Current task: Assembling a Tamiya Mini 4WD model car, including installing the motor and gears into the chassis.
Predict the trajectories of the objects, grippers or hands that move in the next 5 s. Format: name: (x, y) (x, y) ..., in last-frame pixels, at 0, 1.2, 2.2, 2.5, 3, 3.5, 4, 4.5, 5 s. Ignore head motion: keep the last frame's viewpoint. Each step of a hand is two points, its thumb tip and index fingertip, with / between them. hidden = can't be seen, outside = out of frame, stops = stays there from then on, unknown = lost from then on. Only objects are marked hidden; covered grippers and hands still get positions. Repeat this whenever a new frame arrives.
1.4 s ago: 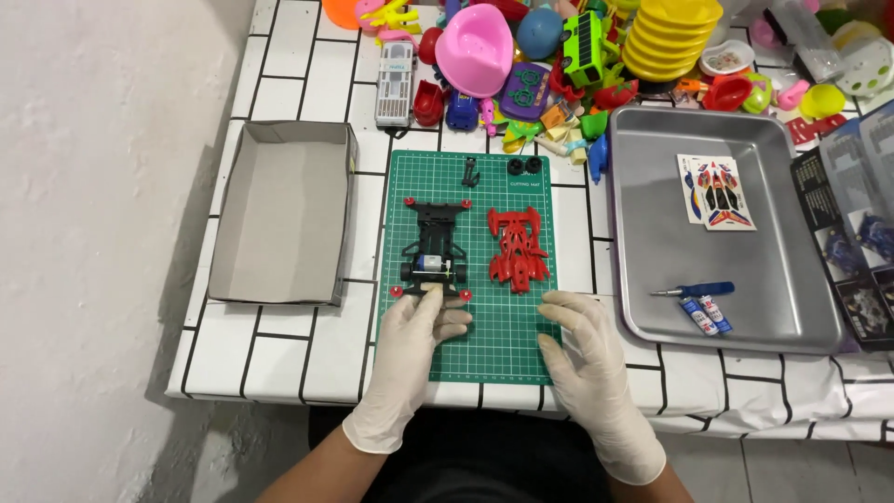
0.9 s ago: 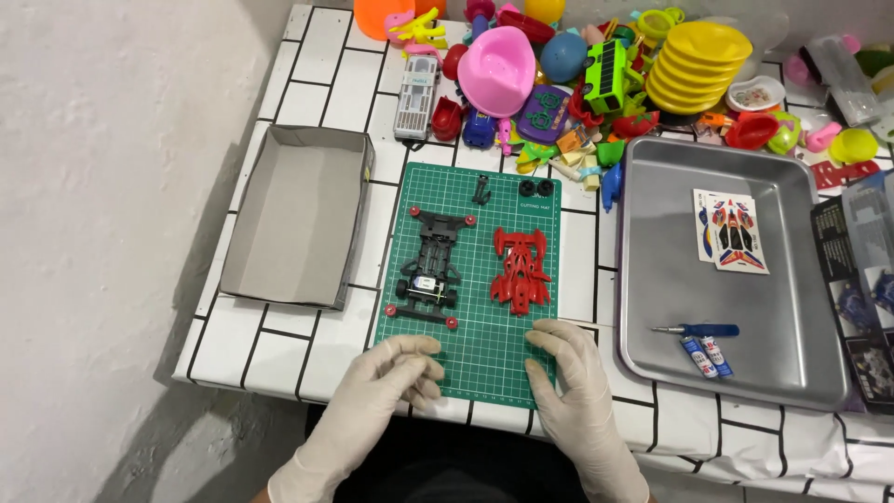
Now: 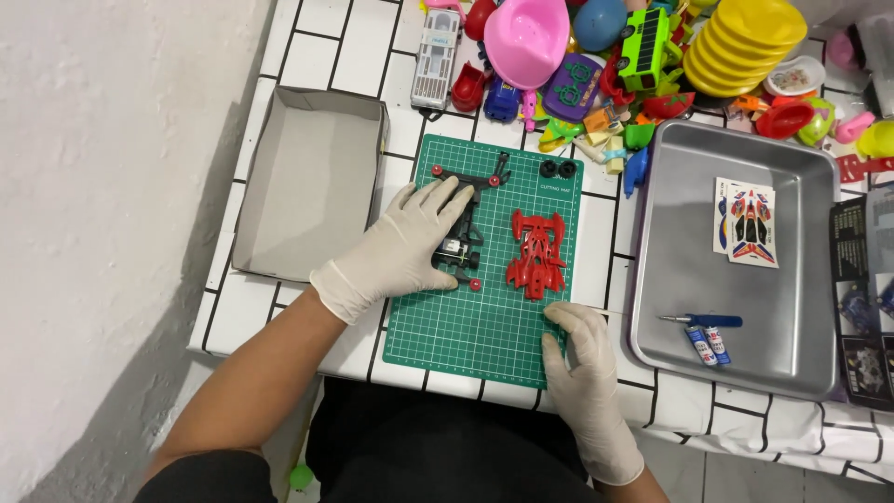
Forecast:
black Mini 4WD chassis with red rollers: (460, 231) (466, 246) (465, 241) (465, 239) (466, 238) (465, 235) (467, 234) (478, 236) (498, 249)
left hand: (456, 289)/(471, 190) (465, 319)/(456, 226) (460, 309)/(459, 234) (461, 305)/(459, 238) (460, 305)/(459, 241) (461, 305)/(458, 243) (461, 305)/(460, 244) (464, 308)/(463, 245) (474, 318)/(471, 248)
right hand: (551, 332)/(549, 312) (487, 328)/(497, 279) (492, 290)/(496, 273) (493, 290)/(497, 269) (492, 290)/(496, 271) (494, 290)/(497, 271) (495, 292)/(499, 273) (510, 287)/(515, 260) (537, 280)/(577, 228)

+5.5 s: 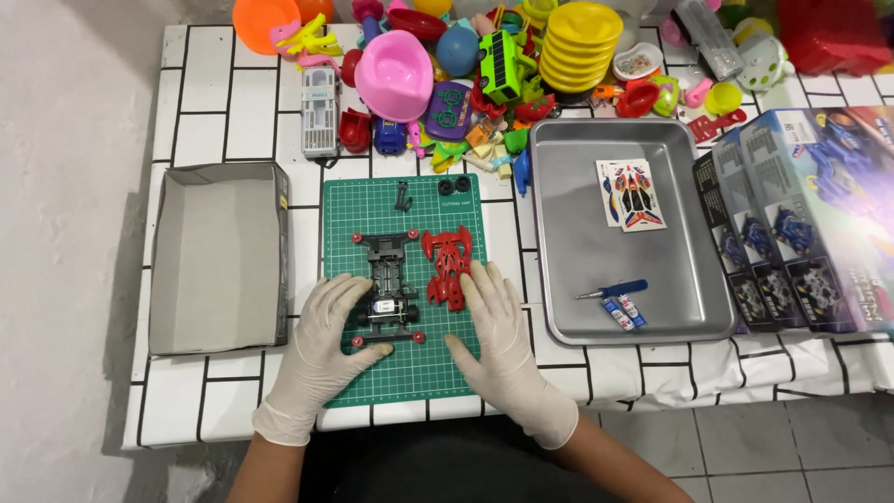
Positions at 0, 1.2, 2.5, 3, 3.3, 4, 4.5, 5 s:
black Mini 4WD chassis with red rollers: (387, 286) (390, 282) (326, 264) (311, 301) stops
red car body shell: (448, 268) (448, 268) (458, 265) (460, 268) (457, 268) (447, 247) (380, 193) (385, 199)
left hand: (393, 347)/(368, 283) (394, 338)/(370, 279) (378, 329)/(356, 274) (384, 330)/(354, 271) (419, 321)/(405, 278) (415, 269)/(414, 241) (382, 218)/(376, 186) (393, 235)/(381, 202)
right hand: (450, 332)/(463, 277) (449, 332)/(449, 282) (456, 285)/(463, 258) (466, 296)/(471, 273) (463, 312)/(469, 278) (454, 284)/(453, 267) (416, 258)/(412, 238) (395, 263)/(395, 248)

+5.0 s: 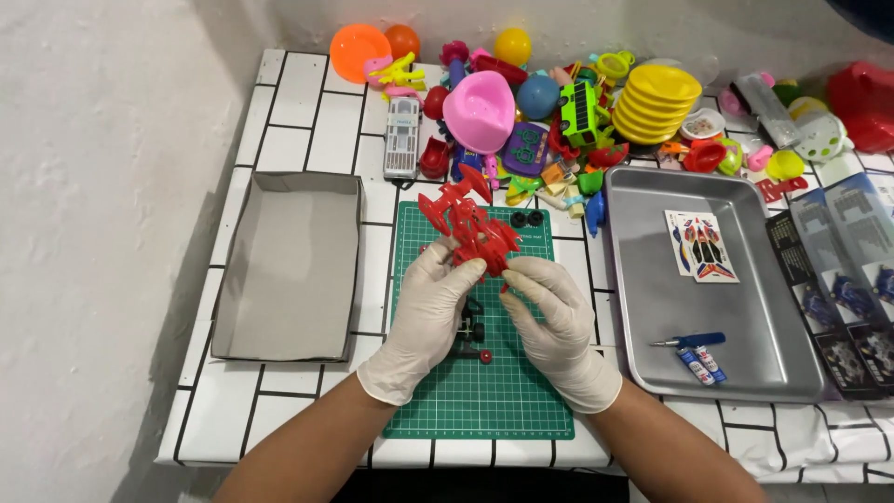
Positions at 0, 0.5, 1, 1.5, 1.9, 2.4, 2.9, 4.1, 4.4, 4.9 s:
red car body shell: (471, 226) (462, 227) (465, 227) (479, 229) (486, 238) (486, 242) (492, 244) (495, 251) stops
left hand: (493, 259)/(479, 226) (481, 258)/(469, 228) (484, 256)/(474, 230) (498, 265)/(490, 241) (503, 274)/(495, 244) (497, 283)/(488, 255) (501, 286)/(492, 258) (518, 278)/(506, 244) (522, 281)/(506, 239) (515, 287)/(504, 231)
right hand: (497, 286)/(504, 270) (493, 281)/(496, 264) (500, 282)/(501, 261) (510, 278)/(512, 267) (515, 271)/(519, 268) (516, 273)/(520, 274) (516, 274)/(517, 274) (499, 292)/(517, 244) (507, 289)/(526, 243) (512, 290)/(524, 246)

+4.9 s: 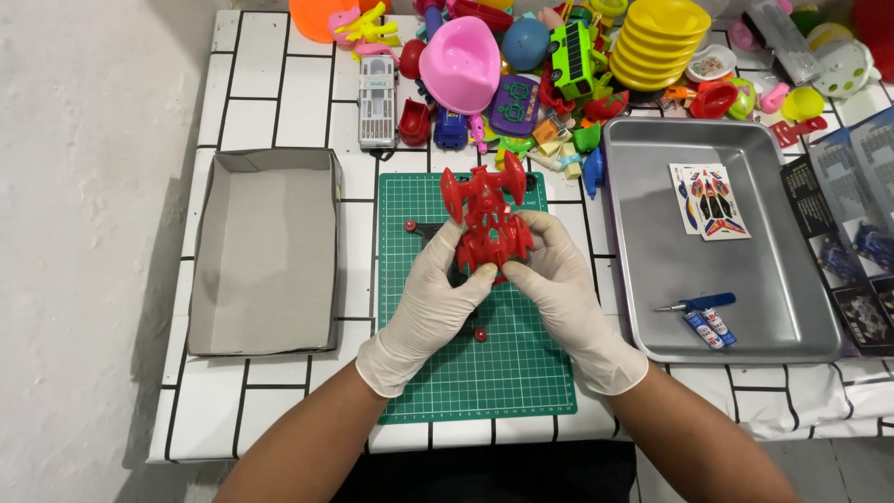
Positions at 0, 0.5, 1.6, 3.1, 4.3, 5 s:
red car body shell: (487, 221) (495, 229) (500, 222) (504, 247) (530, 257) (510, 277)
left hand: (504, 263)/(489, 201) (497, 272)/(493, 205) (499, 267)/(479, 213) (501, 299)/(486, 236) (529, 333)/(517, 218) (460, 210)/(460, 201)
right hand: (501, 265)/(514, 216) (491, 278)/(502, 227) (514, 272)/(525, 211) (523, 310)/(530, 249) (550, 230)/(567, 188) (531, 246)/(530, 218)

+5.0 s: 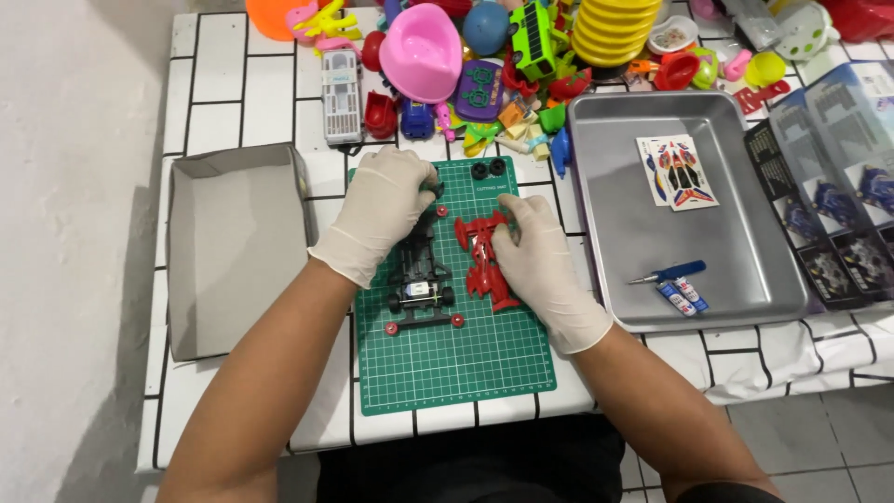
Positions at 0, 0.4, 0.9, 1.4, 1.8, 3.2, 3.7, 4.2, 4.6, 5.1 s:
red car body shell: (485, 260) (409, 198) stops
small black plastic retaining clip: (434, 184) (428, 171) (452, 216) (456, 240) (448, 243) (409, 255) stops
left hand: (430, 198)/(429, 188) (422, 186)/(421, 185) (441, 223)/(446, 211) (434, 246)/(438, 214) (438, 247)/(438, 223) (411, 275)/(409, 232) (409, 273)/(408, 232) (406, 272)/(407, 231) stops
right hand: (502, 228)/(500, 200) (505, 228)/(508, 188) (470, 234)/(486, 190) (459, 246)/(461, 230) (455, 247)/(458, 229) (419, 256)/(417, 247) (416, 256)/(413, 248) (417, 256)/(412, 249) (421, 257)/(412, 248) (428, 258)/(421, 245)

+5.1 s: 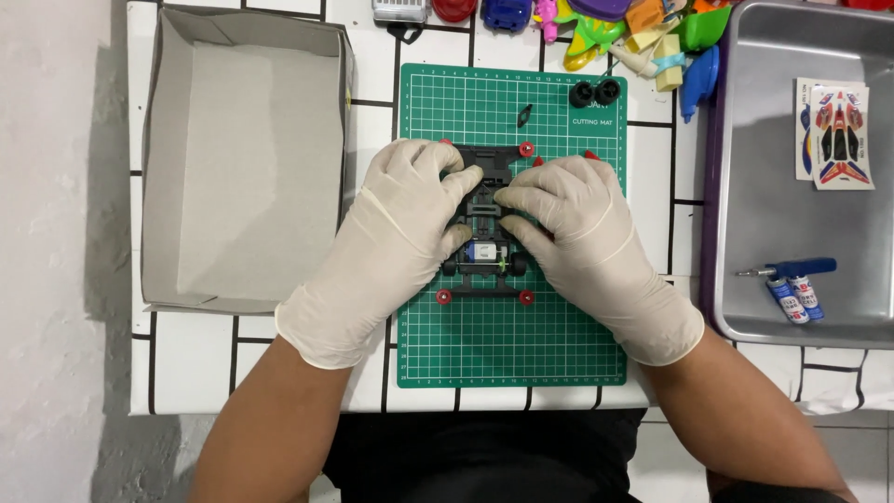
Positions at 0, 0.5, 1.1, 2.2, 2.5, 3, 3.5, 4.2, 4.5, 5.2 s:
left hand: (468, 231)/(476, 174) (466, 225)/(477, 173) (465, 231)/(476, 174) (469, 232)/(481, 175) (468, 232)/(480, 174) (468, 230)/(480, 174) (465, 229)/(480, 173) (487, 220)/(490, 199) (487, 215)/(485, 202) (485, 213)/(486, 203)
right hand: (505, 213)/(498, 195) (485, 219)/(479, 194) (491, 212)/(479, 198) (505, 215)/(492, 199) (503, 213)/(492, 200) (488, 209)/(476, 196) (489, 212)/(479, 197) (523, 218)/(515, 202) (516, 228)/(513, 204) (515, 228)/(513, 201)

